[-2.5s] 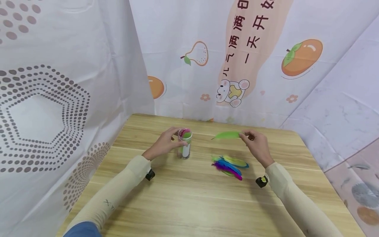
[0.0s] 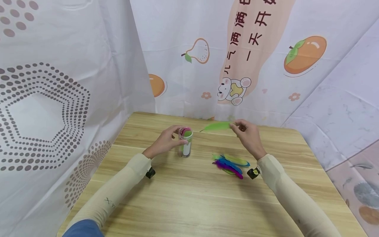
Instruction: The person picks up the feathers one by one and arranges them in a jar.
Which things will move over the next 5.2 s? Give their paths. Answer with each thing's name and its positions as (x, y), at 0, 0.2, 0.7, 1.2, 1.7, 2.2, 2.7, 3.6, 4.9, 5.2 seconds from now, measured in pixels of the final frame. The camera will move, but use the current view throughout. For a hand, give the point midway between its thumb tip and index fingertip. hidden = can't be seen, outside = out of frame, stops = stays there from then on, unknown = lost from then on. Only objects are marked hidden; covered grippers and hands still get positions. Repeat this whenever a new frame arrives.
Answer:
green feather: (216, 126) (215, 125) (212, 123) (207, 123) (199, 124) (193, 127) (188, 130) (184, 134) stops
right hand: (230, 125) (229, 124) (225, 122) (219, 122) (212, 122) (205, 124) (197, 124) (183, 130) (187, 129) (199, 130)

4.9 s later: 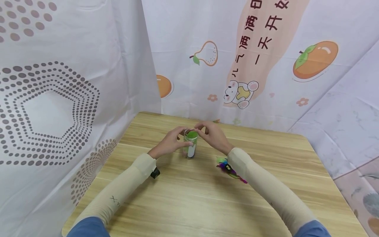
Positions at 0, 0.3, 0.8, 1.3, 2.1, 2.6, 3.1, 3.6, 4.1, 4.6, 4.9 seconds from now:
right hand: (193, 130) (205, 133) (221, 142) (236, 151) (248, 164) (250, 169) (251, 171) (253, 163) (254, 160) (251, 161) (247, 161)

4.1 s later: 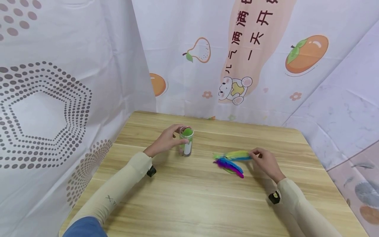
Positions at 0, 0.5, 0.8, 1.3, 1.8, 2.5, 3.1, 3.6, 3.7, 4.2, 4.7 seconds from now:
yellow feather: (237, 154) (235, 156) (234, 156) (234, 153) (236, 149) (235, 153) (233, 155) (233, 154) (233, 153) (234, 149) (233, 145)
right hand: (249, 155) (247, 156) (243, 156) (243, 157) (246, 152) (245, 152) (243, 155) (243, 153) (243, 152) (244, 148) (243, 145)

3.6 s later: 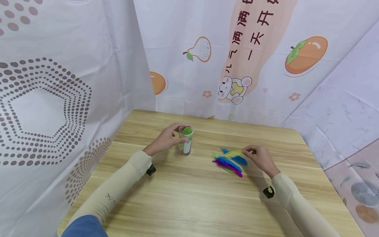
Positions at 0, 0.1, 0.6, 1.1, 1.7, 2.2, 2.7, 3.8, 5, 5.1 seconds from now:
yellow feather: (233, 153) (233, 153) (233, 148) (232, 144) (230, 141) (230, 137) (225, 135) (216, 129) (202, 123) (200, 124)
right hand: (243, 153) (243, 152) (243, 147) (242, 145) (240, 141) (240, 137) (235, 134) (226, 128) (211, 122) (209, 122)

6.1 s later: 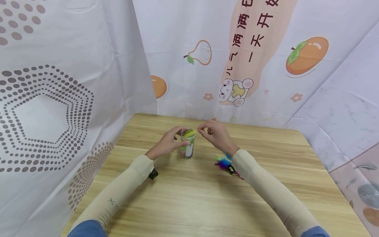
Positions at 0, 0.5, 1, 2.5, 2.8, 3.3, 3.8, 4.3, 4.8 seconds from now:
blue feather: (229, 156) (229, 156) (229, 156) (229, 156) (229, 156) (229, 156) (229, 156) (241, 160) (238, 161)
right hand: (196, 131) (189, 135) (190, 135) (226, 145) (231, 150) (237, 157) (241, 162) (244, 166) (244, 165)

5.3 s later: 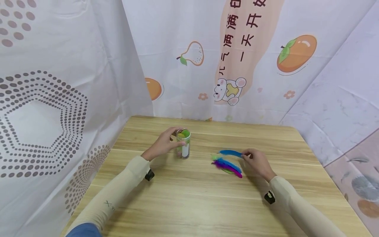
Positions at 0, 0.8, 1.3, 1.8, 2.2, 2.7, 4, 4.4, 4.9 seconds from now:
blue feather: (230, 153) (231, 146) (232, 147) (231, 146) (229, 145) (228, 143) (223, 137) (219, 135) (216, 133)
right hand: (242, 157) (243, 151) (243, 147) (242, 146) (241, 145) (239, 142) (234, 136) (231, 134) (228, 132)

